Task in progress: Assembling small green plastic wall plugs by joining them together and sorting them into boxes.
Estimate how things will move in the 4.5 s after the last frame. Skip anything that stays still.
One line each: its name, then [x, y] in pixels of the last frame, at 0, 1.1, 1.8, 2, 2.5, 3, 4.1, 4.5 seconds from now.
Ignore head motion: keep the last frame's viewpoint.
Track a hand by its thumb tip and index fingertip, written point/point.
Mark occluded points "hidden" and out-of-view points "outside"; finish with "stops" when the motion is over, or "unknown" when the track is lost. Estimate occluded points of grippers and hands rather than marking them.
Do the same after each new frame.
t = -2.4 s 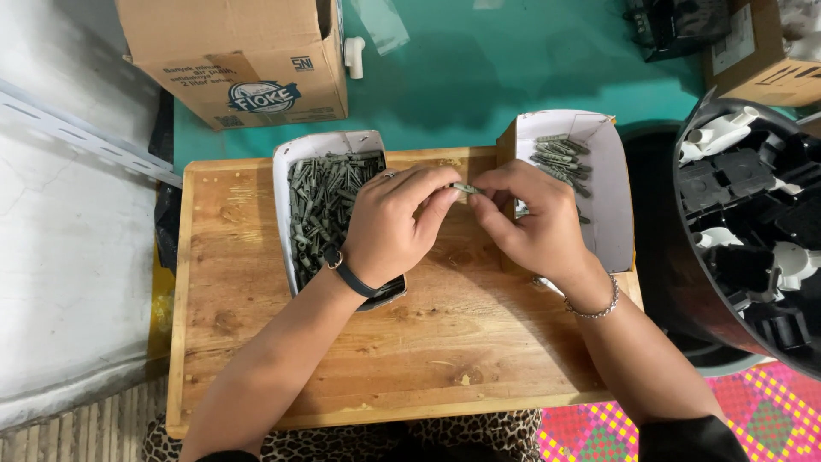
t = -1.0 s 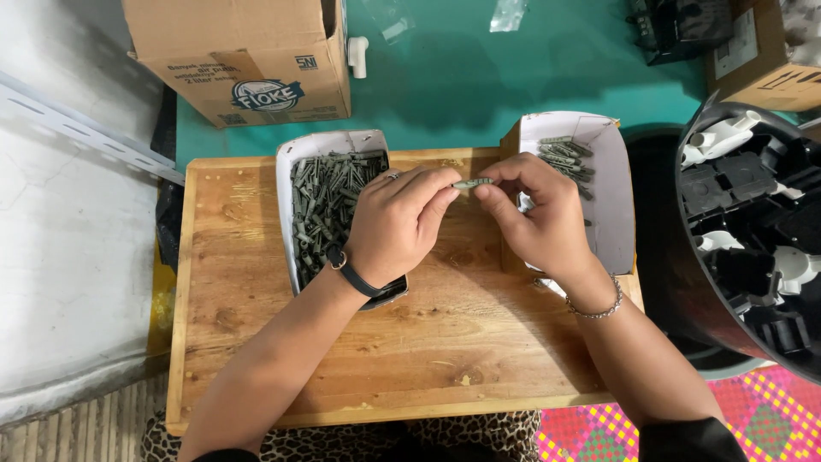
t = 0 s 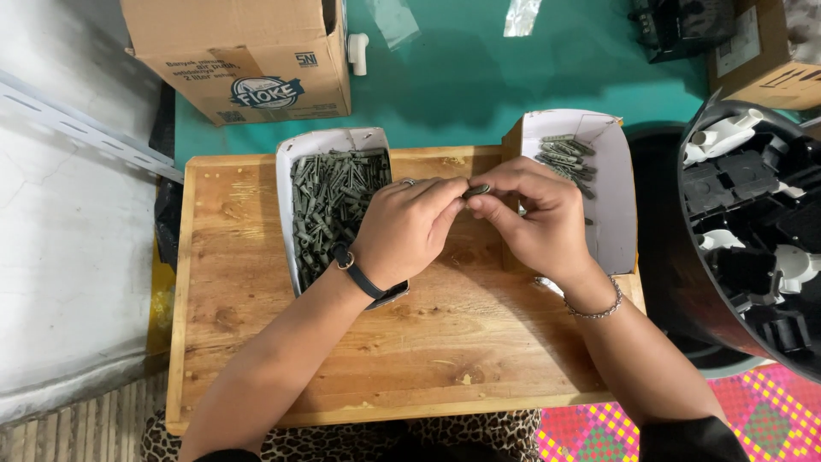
left hand: [456, 197]/[475, 185] [460, 196]/[467, 188] [456, 184]/[469, 173] stops
right hand: [467, 196]/[472, 188] [476, 189]/[481, 179] [468, 196]/[477, 175] [471, 196]/[476, 177] [483, 195]/[485, 185] stops

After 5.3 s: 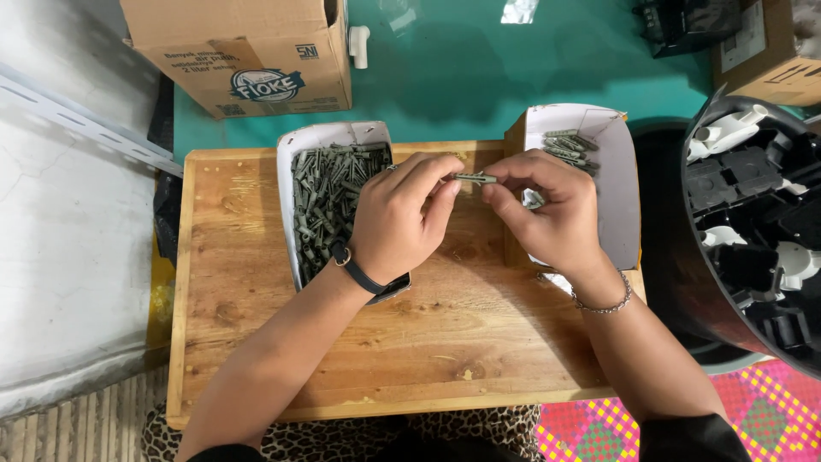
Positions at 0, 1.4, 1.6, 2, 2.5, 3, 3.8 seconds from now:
green plastic wall plug: [473, 177] [479, 181] [479, 180] [478, 183] [476, 189] [478, 190] [491, 184]
left hand: [456, 176]/[465, 166] [458, 180]/[468, 183] [457, 180]/[466, 183] [457, 184]/[467, 181] [459, 191]/[469, 192] [461, 194]/[473, 193] [468, 185]/[478, 162]
right hand: [486, 185]/[488, 173] [489, 184]/[491, 172] [489, 182]/[491, 172] [484, 185]/[489, 172] [470, 194]/[475, 182] [472, 195]/[479, 185] [482, 186]/[485, 179]

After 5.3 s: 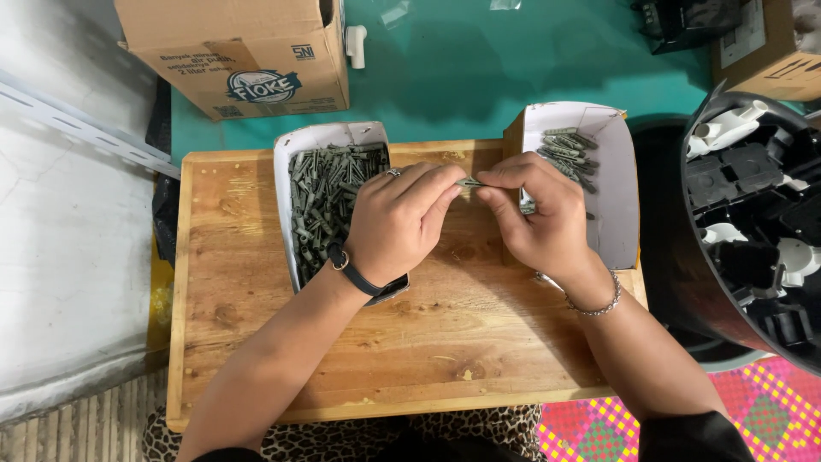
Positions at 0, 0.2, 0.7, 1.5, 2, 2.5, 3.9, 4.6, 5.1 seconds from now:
left hand: [456, 184]/[466, 170] [454, 185]/[464, 174] [459, 190]/[468, 191] [449, 177]/[463, 174] [450, 173]/[458, 180] [449, 176]/[458, 179] [451, 176]/[452, 178] [449, 179]/[449, 188] [448, 179]/[448, 189]

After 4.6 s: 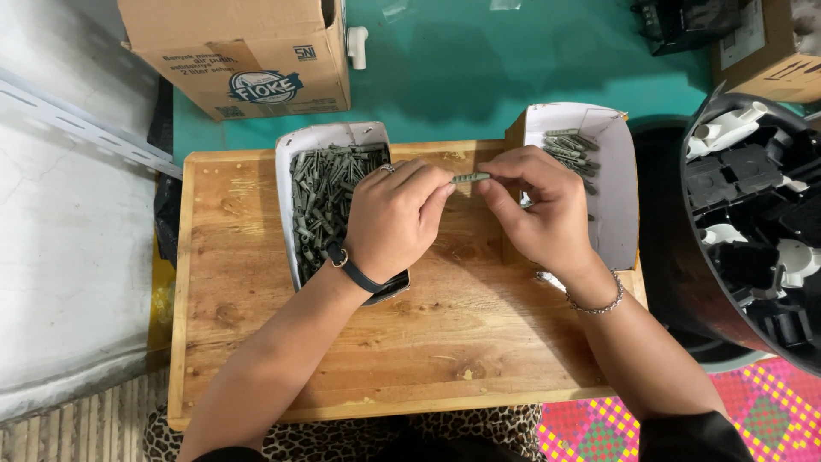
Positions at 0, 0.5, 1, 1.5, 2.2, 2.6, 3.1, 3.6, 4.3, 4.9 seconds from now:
green plastic wall plug: [471, 177] [470, 177] [472, 184] [471, 185] [466, 178] [465, 178] [473, 177] [590, 154] [587, 171] hidden
left hand: [449, 179]/[449, 188] [449, 179]/[448, 188] [451, 188]/[454, 197] [452, 193]/[461, 193] [445, 180]/[459, 172] [444, 177]/[456, 174] [454, 180]/[462, 178] [566, 162]/[570, 156] [563, 194]/[561, 187] [576, 184]/[570, 181]
right hand: [484, 179]/[481, 168] [484, 180]/[480, 169] [471, 188]/[477, 178] [470, 190]/[476, 180] [483, 177]/[479, 184] [485, 173]/[475, 183] [495, 174]/[486, 178] [619, 151]/[612, 145] [604, 172]/[600, 174] [592, 174]/[590, 168]

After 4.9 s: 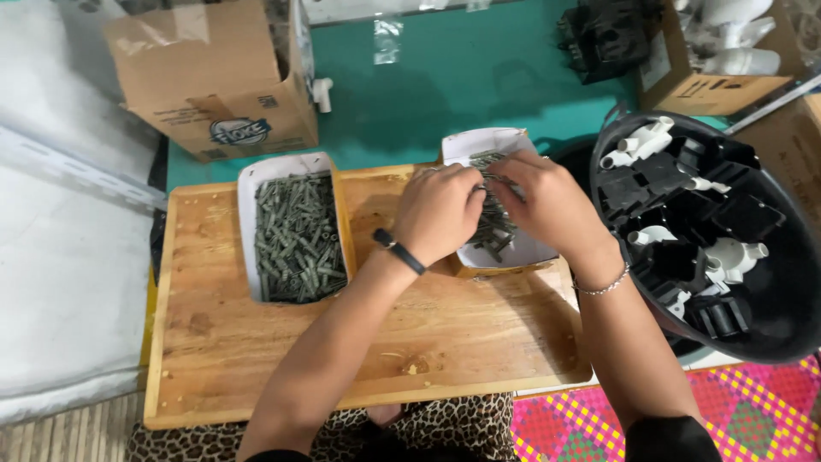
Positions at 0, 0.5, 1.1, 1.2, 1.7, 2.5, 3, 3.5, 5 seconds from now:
green plastic wall plug: hidden hidden hidden hidden [290, 215] [291, 214] [281, 205] [323, 174] [382, 198]
left hand: [479, 193]/[477, 191] [301, 238]/[282, 176] [285, 234]/[294, 220] [279, 229]/[292, 211] [273, 217]/[283, 211] [275, 211]/[283, 210] [266, 198]/[274, 207] [301, 167]/[313, 181] [372, 200]/[381, 192]
right hand: [491, 183]/[490, 179] [299, 216]/[287, 208] [311, 232]/[301, 209] [308, 227]/[306, 213] [303, 222]/[300, 208] [299, 225]/[301, 220] [287, 208]/[292, 208] [334, 177]/[329, 172] [390, 201]/[390, 192]

